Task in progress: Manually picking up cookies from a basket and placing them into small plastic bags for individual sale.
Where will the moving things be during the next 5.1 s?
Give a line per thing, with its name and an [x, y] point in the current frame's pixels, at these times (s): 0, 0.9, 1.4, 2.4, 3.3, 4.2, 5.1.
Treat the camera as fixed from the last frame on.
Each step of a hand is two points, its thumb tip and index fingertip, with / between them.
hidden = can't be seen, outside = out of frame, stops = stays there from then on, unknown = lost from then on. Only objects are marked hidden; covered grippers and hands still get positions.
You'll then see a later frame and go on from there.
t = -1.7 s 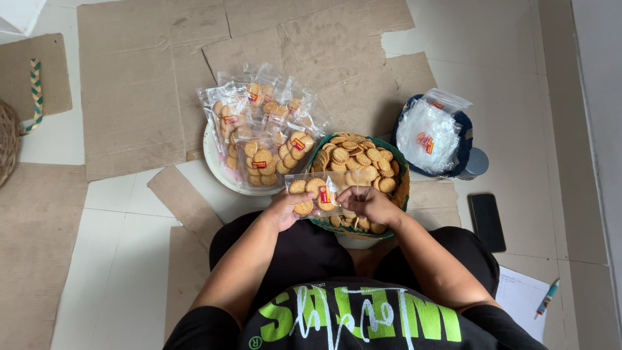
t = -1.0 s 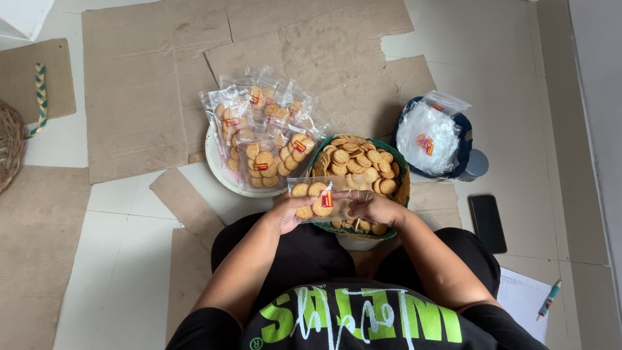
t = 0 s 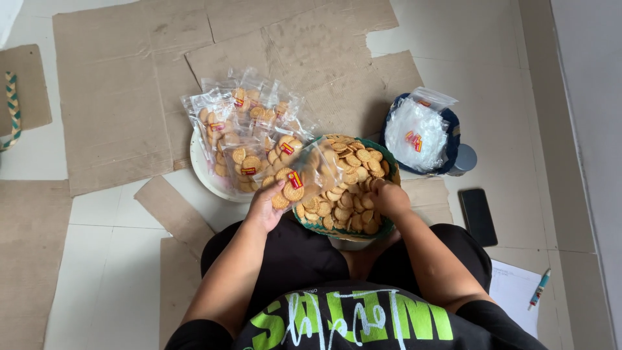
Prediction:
clear plastic bag of cookies with red label: [299, 178] [305, 186] [306, 188] [306, 189] [314, 197] [297, 172] [301, 174]
round golden cookie: hidden [367, 178] [369, 170] [346, 179] [329, 189] hidden hidden
left hand: [284, 180]/[283, 178] [290, 185]/[287, 182] [292, 187]/[289, 183] [295, 189]/[291, 185] [308, 200]/[303, 193] [288, 180]/[285, 177] [292, 182]/[288, 180]
right hand: [369, 196]/[376, 194] [370, 181]/[372, 167] [376, 171]/[373, 169] [353, 187]/[357, 173] [343, 200]/[339, 187] [358, 189]/[359, 186] [346, 213]/[345, 209]

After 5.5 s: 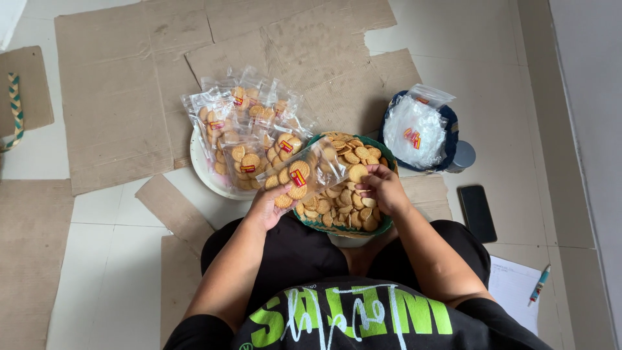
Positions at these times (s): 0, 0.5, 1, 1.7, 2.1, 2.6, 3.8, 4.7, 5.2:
clear plastic bag of cookies with red label: [302, 176] [306, 184] [311, 189] [309, 186] [310, 188] [310, 189] [313, 190] [299, 176] [300, 178]
round golden cookie: [358, 173] [359, 170] [355, 175] [359, 170] [352, 179] [341, 187] [327, 194] hidden hidden
left hand: [292, 184]/[288, 180] [297, 188]/[293, 184] [301, 194]/[296, 189] [300, 191]/[295, 187] [302, 193]/[298, 188] [302, 194]/[298, 188] [305, 194]/[301, 188] [286, 181]/[285, 178] [283, 180]/[284, 179]
right hand: [363, 177]/[364, 169] [365, 170]/[367, 167] [356, 176]/[361, 164] [359, 175]/[369, 164] [351, 176]/[350, 174] [345, 185]/[340, 176] [334, 198]/[336, 184] [371, 166]/[370, 165] [341, 206]/[354, 193]

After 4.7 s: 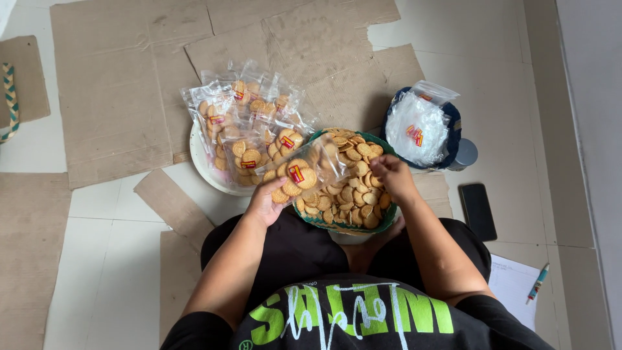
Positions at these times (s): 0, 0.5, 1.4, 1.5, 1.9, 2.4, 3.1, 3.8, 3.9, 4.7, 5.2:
clear plastic bag of cookies with red label: [300, 172] [301, 174] [306, 179] [306, 178] [307, 183] [309, 186] [316, 186] [323, 188] [330, 190] [335, 195] [346, 207]
round golden cookie: hidden hidden [355, 163] [354, 164] [347, 173] [342, 182] [335, 174] hidden hidden hidden hidden
left hand: [287, 177]/[286, 173] [284, 175]/[285, 175] [289, 180]/[287, 177] [289, 180]/[288, 176] [292, 180]/[291, 181] [294, 183]/[291, 182] [304, 182]/[300, 181] [312, 190]/[311, 184] [304, 178]/[318, 186] [334, 190]/[332, 183] [331, 187]/[330, 183]
right hand: [372, 163]/[371, 162] [342, 202]/[354, 190] [361, 165]/[367, 159] [358, 166]/[365, 160] [351, 174]/[354, 164] [349, 182]/[350, 174] [354, 186]/[342, 170] [346, 186]/[345, 172] [354, 182]/[349, 169] [343, 166]/[348, 139] [339, 180]/[339, 174]

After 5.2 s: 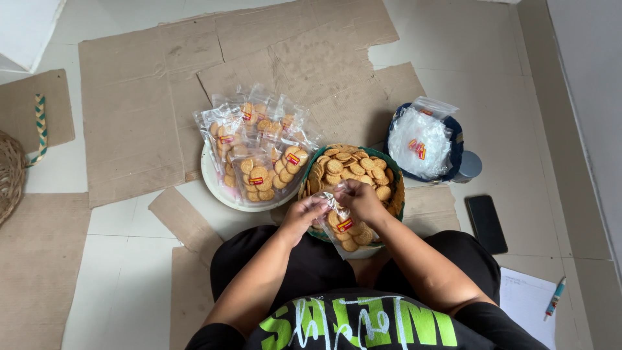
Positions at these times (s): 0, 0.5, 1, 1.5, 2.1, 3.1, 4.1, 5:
clear plastic bag of cookies with red label: [344, 225] [332, 227] [346, 223] [343, 221] [349, 220] [349, 210] stops
left hand: [328, 205]/[328, 201] [315, 191]/[321, 195] [326, 188]/[330, 192] [335, 190]/[337, 195] [324, 190]/[328, 197] [325, 192]/[326, 196] [327, 194]/[326, 199] [324, 200]/[323, 200]
right hand: [335, 198]/[335, 191] [326, 191]/[328, 193] [349, 181]/[354, 188] [333, 187]/[343, 191] [348, 177]/[355, 189] [362, 171]/[359, 184] [349, 183]/[352, 188] [344, 193]/[351, 191]

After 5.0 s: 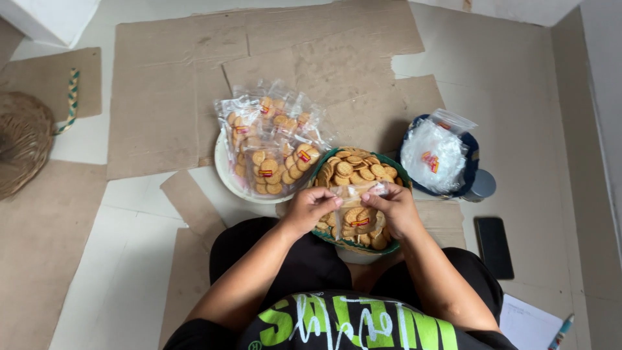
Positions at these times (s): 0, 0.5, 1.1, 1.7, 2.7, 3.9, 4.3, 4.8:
clear plastic bag of cookies with red label: [360, 215] [343, 207] [237, 171] [240, 169] [260, 164] stops
clear plastic bag with red label: hidden hidden hidden [445, 162] [440, 165] [333, 209] [341, 220] [351, 210]
left hand: [339, 202]/[337, 202] [327, 196]/[325, 196] [211, 153]/[213, 152] [224, 147]/[225, 141] [287, 229]/[286, 218] [323, 180]/[360, 172] [350, 215]/[372, 202] [341, 193]/[361, 189]
right hand: [360, 197]/[367, 197] [361, 204]/[363, 204] [453, 232]/[462, 236] [459, 252]/[454, 257] [433, 181]/[435, 171] [365, 207]/[374, 174] [360, 211]/[370, 209] [366, 205]/[375, 203]

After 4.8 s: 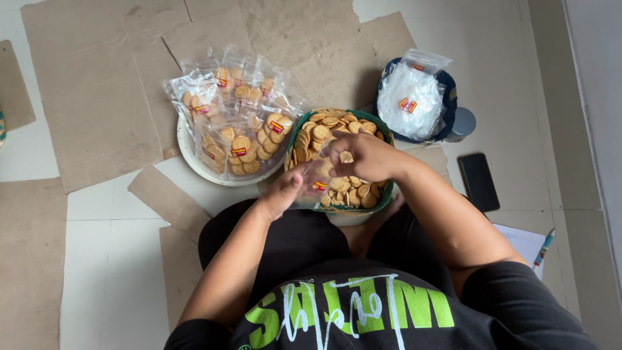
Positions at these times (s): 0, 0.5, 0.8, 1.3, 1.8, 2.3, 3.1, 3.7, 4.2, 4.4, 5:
clear plastic bag with red label: [318, 183] [279, 160] [306, 151] [288, 160] [313, 181] [317, 187] [309, 177] [312, 178] [319, 188] [320, 191] [332, 159]
round golden cookie: hidden hidden hidden hidden [361, 144] [317, 185] [300, 204] [300, 206] [301, 210] [302, 212] [307, 174]
round golden cookie: hidden hidden hidden hidden hidden hidden hidden hidden [358, 147] [353, 152] [320, 169]
left hand: [300, 169]/[325, 158] [252, 151]/[283, 151] [279, 139]/[310, 142] [262, 148]/[291, 153] [291, 159]/[319, 173] [297, 163]/[322, 181] [286, 156]/[315, 171] [290, 160]/[317, 175] [302, 166]/[325, 182] [306, 169]/[327, 186] [277, 152]/[307, 157]
right hand: [330, 176]/[340, 171] [366, 185]/[362, 184] [362, 200]/[361, 195] [357, 195]/[351, 176] [367, 146]/[370, 135] [344, 154]/[340, 154] [356, 198]/[356, 191] [355, 191]/[356, 183] [365, 149]/[372, 140] [355, 155]/[362, 146] [358, 153]/[361, 157]

